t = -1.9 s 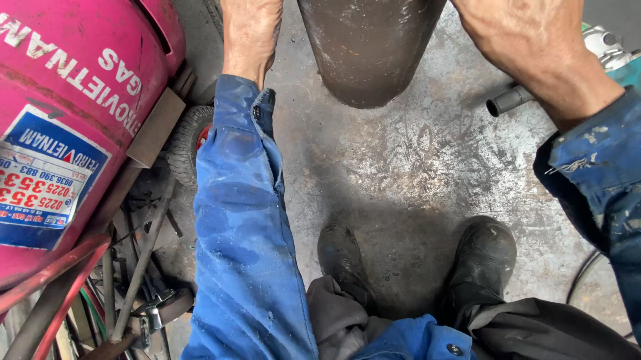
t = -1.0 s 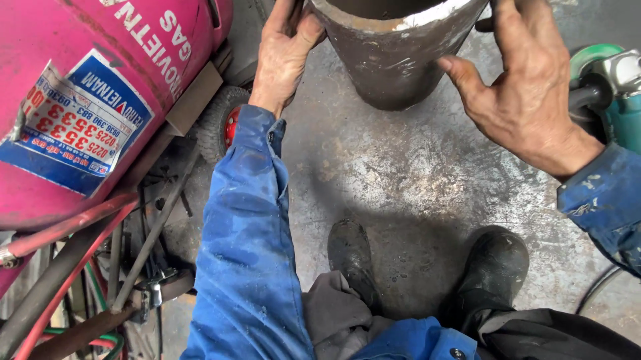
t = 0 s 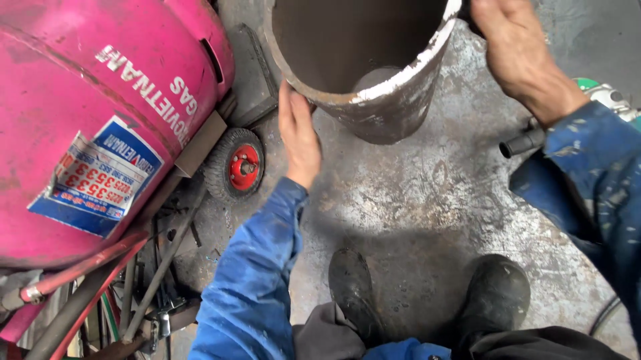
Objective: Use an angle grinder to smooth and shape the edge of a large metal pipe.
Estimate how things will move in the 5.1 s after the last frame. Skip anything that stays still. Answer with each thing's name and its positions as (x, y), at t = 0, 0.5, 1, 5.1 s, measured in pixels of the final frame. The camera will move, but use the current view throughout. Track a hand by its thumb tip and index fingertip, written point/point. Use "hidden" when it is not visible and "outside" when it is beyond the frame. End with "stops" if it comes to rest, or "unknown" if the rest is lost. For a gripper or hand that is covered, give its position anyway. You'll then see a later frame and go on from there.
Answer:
large steel pipe: (365, 60) (355, 55) (370, 69) outside
teal angle grinder: (611, 108) (611, 108) (611, 108) (413, 203)
left hand: (297, 95)/(295, 67) (298, 111)/(290, 87) (282, 77)/(300, 63) (298, 251)/(335, 274)
right hand: outside/(475, 10) outside (496, 83)/(486, 63) unknown

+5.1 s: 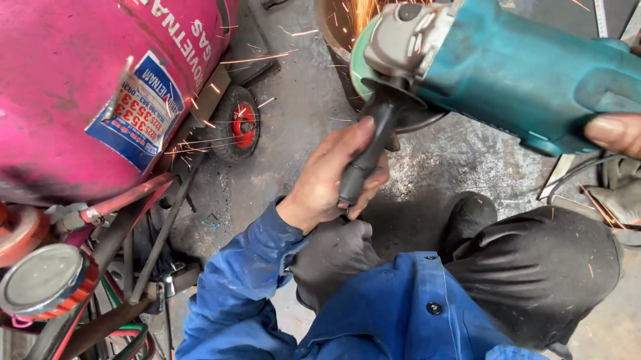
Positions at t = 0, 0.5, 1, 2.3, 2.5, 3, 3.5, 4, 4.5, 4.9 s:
teal angle grinder: (491, 70) (552, 65) outside outside outside outside outside outside outside outside
left hand: (369, 120)/(402, 152) (417, 104)/(438, 142) outside/(547, 65) outside outside outside outside outside outside outside

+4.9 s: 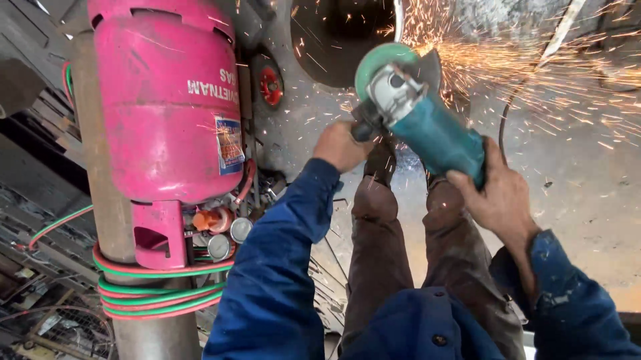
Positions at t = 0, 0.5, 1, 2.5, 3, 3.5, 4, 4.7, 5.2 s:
teal angle grinder: (421, 118) (412, 104) (407, 81) (394, 76) (383, 68) (379, 65) (384, 60) (375, 62) (376, 64)
left hand: (371, 133)/(359, 123) (363, 126)/(354, 113) (351, 114)/(343, 102) (337, 100)/(328, 88) (333, 97)/(327, 85) (329, 94)/(323, 81) (329, 87)/(324, 75) (323, 89)/(321, 76) (322, 88)/(318, 75)
right hand: (451, 166)/(489, 125) (443, 153)/(481, 112) (430, 135)/(469, 94) (406, 126)/(448, 83) (398, 119)/(443, 76) (395, 115)/(447, 71) (398, 117)/(447, 70) (388, 111)/(442, 68) (388, 119)/(440, 72)

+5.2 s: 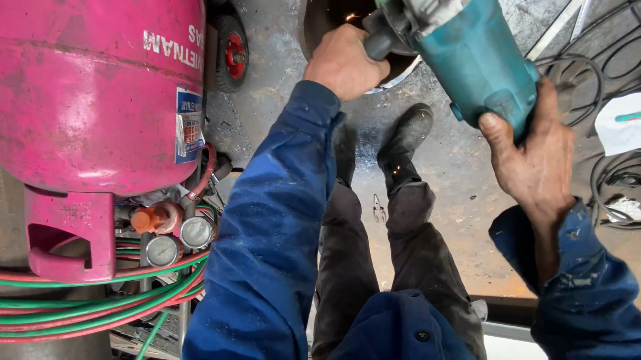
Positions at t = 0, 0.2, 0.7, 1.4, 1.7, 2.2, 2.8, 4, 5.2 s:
teal angle grinder: (469, 48) (464, 48) (466, 45) (468, 62) (470, 51) (460, 50) (463, 45) (458, 57) (459, 148)
left hand: (382, 63)/(372, 46) (378, 68)/(370, 56) (386, 62)/(374, 47) (388, 80)/(373, 64) (381, 62)/(362, 46) (377, 61)/(361, 45) (376, 55)/(355, 39) (380, 70)/(362, 59) (403, 160)/(397, 143)
right hand: (482, 117)/(534, 76) (479, 116)/(533, 77) (482, 112)/(534, 81) (477, 124)/(522, 91) (476, 115)/(521, 77) (473, 109)/(516, 75) (469, 112)/(516, 73) (470, 128)/(515, 91) (478, 204)/(510, 169)

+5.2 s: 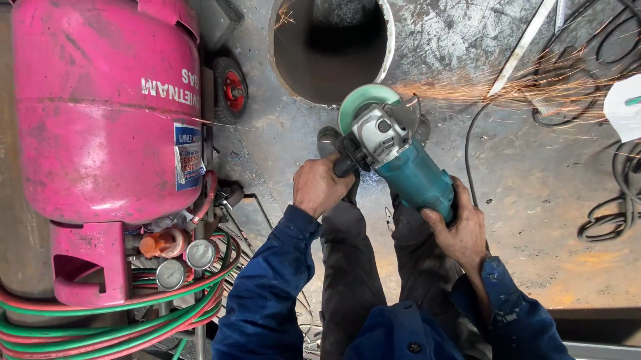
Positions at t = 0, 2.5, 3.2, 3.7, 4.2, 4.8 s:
teal angle grinder: (401, 160) (487, 117) (440, 93) (421, 77) (414, 71) (428, 83)
left hand: (350, 175)/(345, 160) (422, 148)/(402, 137) (373, 116)/(362, 102) (364, 114)/(353, 104) (360, 108)/(350, 96) (360, 108)/(351, 94)
right hand: (424, 209)/(454, 174) (503, 133)/(522, 112) (468, 145)/(513, 96) (455, 137)/(498, 89) (450, 132)/(492, 96) (446, 138)/(488, 101)

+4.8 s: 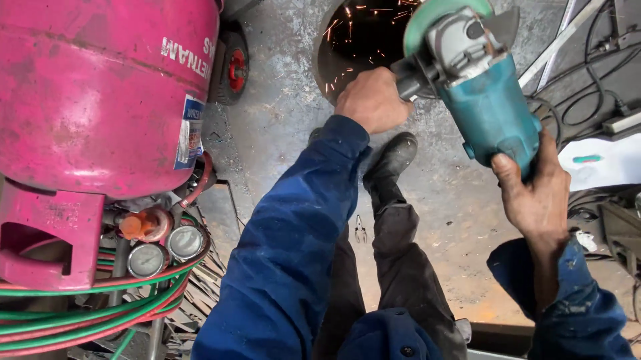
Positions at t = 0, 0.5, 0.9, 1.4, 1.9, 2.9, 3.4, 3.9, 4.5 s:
teal angle grinder: (481, 90) (472, 86) (470, 98) (469, 111) (486, 104) (478, 101) (478, 105) (477, 97) (467, 121)
left hand: (402, 103)/(391, 88) (401, 105)/(386, 90) (401, 115)/(389, 98) (409, 133)/(389, 116) (420, 116)/(400, 100) (416, 103)/(392, 87) (415, 116)/(393, 102) (410, 110)/(387, 99) (407, 115)/(389, 100)
right hand: (491, 150)/(533, 122) (483, 152)/(526, 126) (481, 165)/(522, 138) (482, 186)/(519, 162) (489, 180)/(525, 158) (489, 165)/(523, 142) (483, 174)/(511, 155) (481, 167)/(515, 147) (479, 175)/(508, 154)

